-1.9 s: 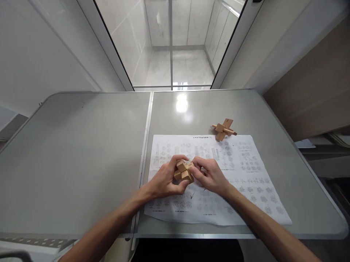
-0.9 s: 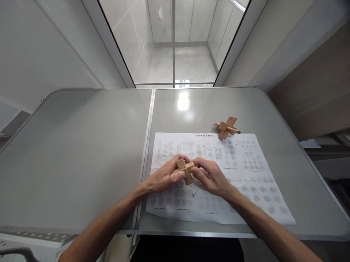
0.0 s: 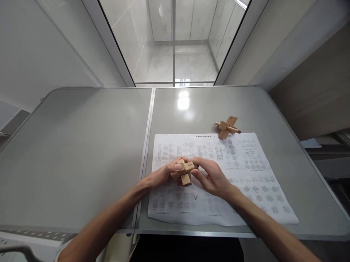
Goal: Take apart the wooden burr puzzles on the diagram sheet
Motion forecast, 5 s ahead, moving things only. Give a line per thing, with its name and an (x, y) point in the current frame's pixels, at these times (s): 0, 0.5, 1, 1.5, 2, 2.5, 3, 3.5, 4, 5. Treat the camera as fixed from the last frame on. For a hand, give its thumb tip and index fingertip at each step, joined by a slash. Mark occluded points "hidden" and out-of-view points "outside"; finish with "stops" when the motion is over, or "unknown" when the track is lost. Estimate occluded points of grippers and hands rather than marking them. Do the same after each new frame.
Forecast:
light wooden notched block: (184, 173) (184, 173) (184, 175) (202, 150) (194, 148) stops
light wooden notched block: (180, 172) (180, 172) (189, 170) (181, 162) (185, 165) (187, 164) (185, 162) (185, 162) (184, 161) (181, 154)
light wooden notched key block: (189, 167) (188, 167) (186, 169) (179, 165) (188, 159) (194, 162) (192, 160) (192, 159) (190, 159) (197, 156)
left hand: (183, 166)/(190, 168) (184, 166)/(191, 166) (184, 172)/(190, 161) (177, 165)/(188, 158) (192, 176)/(187, 154) (193, 175)/(191, 152) (190, 171)/(189, 151) (190, 171)/(189, 151) (188, 169)/(188, 154) (184, 164)/(182, 144)
right hand: (192, 171)/(185, 169) (191, 173)/(188, 169) (181, 191)/(177, 163) (194, 158)/(197, 143) (191, 159)/(192, 144) (195, 154)/(194, 142) (191, 162)/(190, 159) (193, 163)/(189, 159) (194, 162)/(187, 158) (203, 146)/(198, 147)

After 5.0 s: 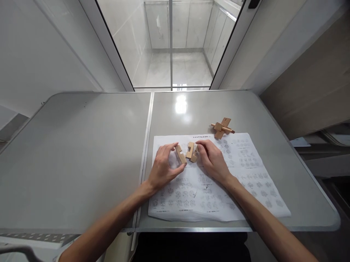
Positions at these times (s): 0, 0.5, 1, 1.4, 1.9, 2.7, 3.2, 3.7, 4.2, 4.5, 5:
light wooden notched block: (190, 151) (190, 151) (189, 151) (188, 153) (183, 160) (182, 160) (175, 155) (157, 142) (154, 141) stops
light wooden notched block: (180, 154) (181, 154) (182, 154) (181, 154) (178, 161) (177, 162) (171, 157) (154, 145) (150, 144) stops
light wooden notched key block: (194, 155) (195, 153) (194, 154) (193, 154) (188, 158) (187, 159) (180, 153) (161, 139) (158, 138) stops
left hand: (183, 163)/(180, 144) (182, 163)/(181, 144) (182, 164)/(181, 144) (181, 164)/(182, 144) (186, 170)/(184, 145) (186, 168)/(184, 148) (179, 162)/(176, 144) (164, 147)/(154, 133) (161, 145)/(151, 133) (161, 144)/(151, 133) (166, 147)/(163, 140)
right hand: (200, 146)/(195, 147) (198, 147)/(193, 144) (197, 147)/(193, 144) (195, 151)/(188, 144) (196, 156)/(184, 147) (195, 158)/(184, 147) (194, 155)/(186, 146) (195, 154)/(188, 148) (194, 154)/(187, 150) (194, 154)/(187, 151) (196, 150)/(191, 145)

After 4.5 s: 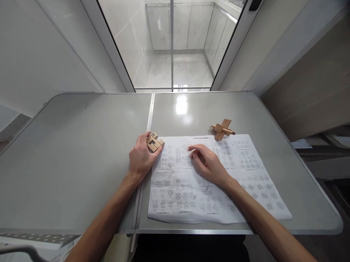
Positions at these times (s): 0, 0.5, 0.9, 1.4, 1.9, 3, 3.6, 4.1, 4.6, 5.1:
brown wooden slat with side notch: (224, 130) (224, 130) (224, 130) (224, 130) (224, 130) (224, 128) (221, 128) (208, 127) (189, 142) (184, 150)
brown wooden notched slat: (223, 130) (223, 130) (223, 130) (223, 130) (223, 130) (224, 126) (220, 127) (210, 128) (190, 141) (183, 149)
brown wooden slotted slat: (219, 128) (219, 128) (219, 128) (219, 128) (219, 128) (220, 126) (218, 128) (212, 130) (192, 145) (187, 150)
left hand: (161, 145)/(152, 134) (166, 148)/(164, 141) (179, 167)/(180, 170) (179, 166)/(180, 169) (179, 166)/(179, 169) (179, 167)/(180, 169) (179, 166)/(180, 169) (179, 166)/(180, 169) (179, 159)/(178, 149) (177, 155)/(178, 149)
right hand: (195, 155)/(188, 152) (196, 151)/(192, 146) (206, 144)/(214, 129) (208, 142)/(214, 134) (209, 141)/(220, 130) (226, 139)/(220, 125) (222, 138)/(216, 128) (206, 144)/(198, 137) (195, 156)/(183, 156) (192, 163)/(184, 167)

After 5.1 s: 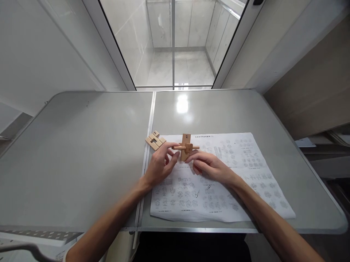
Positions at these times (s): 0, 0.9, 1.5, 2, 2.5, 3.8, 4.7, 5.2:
brown wooden slat with side notch: (186, 148) (189, 161) (188, 163) (188, 165) (190, 164) (189, 163) (186, 167) (194, 171)
brown wooden notched slat: (186, 147) (188, 161) (186, 163) (185, 164) (184, 162) (182, 161) (183, 167) (178, 165)
brown wooden slotted slat: (189, 148) (191, 157) (189, 160) (189, 162) (190, 160) (192, 164) (192, 169) (184, 163)
left hand: (178, 153)/(180, 147) (193, 183)/(185, 142) (194, 187)/(190, 146) (193, 189)/(190, 148) (192, 192)/(186, 143) (188, 181)/(187, 144) (186, 161)/(185, 162) (178, 153)/(178, 158)
right hand: (195, 161)/(187, 165) (195, 156)/(195, 159) (193, 160)/(192, 161) (193, 162)/(195, 164) (194, 163)/(194, 162) (195, 165)/(196, 160) (196, 156)/(191, 160) (201, 159)/(196, 164)

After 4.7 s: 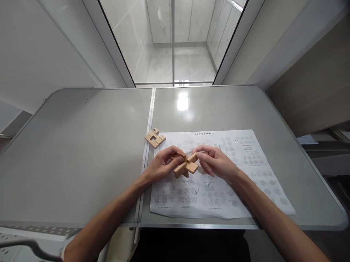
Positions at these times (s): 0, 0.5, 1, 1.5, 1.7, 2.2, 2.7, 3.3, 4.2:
brown wooden slat with side notch: (185, 164) (194, 168) (200, 159) (191, 172) stops
brown wooden notched slat: (182, 164) (177, 162) (175, 156) (175, 156) (175, 156) (183, 155) (184, 156) (199, 153) (207, 172)
brown wooden slotted slat: (191, 167) (183, 161) (180, 153) (180, 152) (180, 152) (190, 156) (184, 153) (158, 139) (178, 162)
left hand: (185, 158)/(184, 159) (177, 151)/(178, 156) (173, 143)/(174, 151) (174, 143)/(175, 151) (173, 143)/(175, 150) (182, 154)/(184, 155) (188, 161)/(185, 154) (166, 146)/(164, 145) (176, 164)/(176, 166)
right hand: (195, 154)/(191, 157) (200, 157)/(195, 161) (201, 144)/(200, 153) (189, 157)/(190, 159) (189, 157)/(189, 161) (187, 165)/(189, 169) (190, 160)/(187, 163) (206, 158)/(210, 166) (198, 163)/(214, 169)

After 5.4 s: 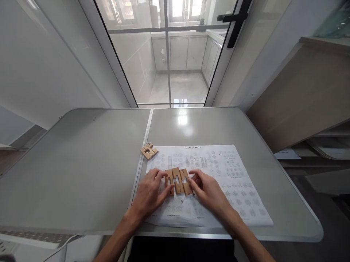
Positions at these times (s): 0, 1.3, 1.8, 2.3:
brown wooden slat with side notch: (178, 180) (165, 178) (150, 172) (146, 170)
brown wooden notched slat: (186, 182) (169, 176) (153, 169) (150, 167)
brown wooden slotted slat: (170, 182) (162, 183) (148, 177) (144, 175)
left hand: (172, 184)/(168, 180) (172, 185)/(164, 165) (158, 174)/(145, 159) (156, 172)/(141, 159)
right hand: (189, 179)/(188, 176) (197, 193)/(193, 196) stops

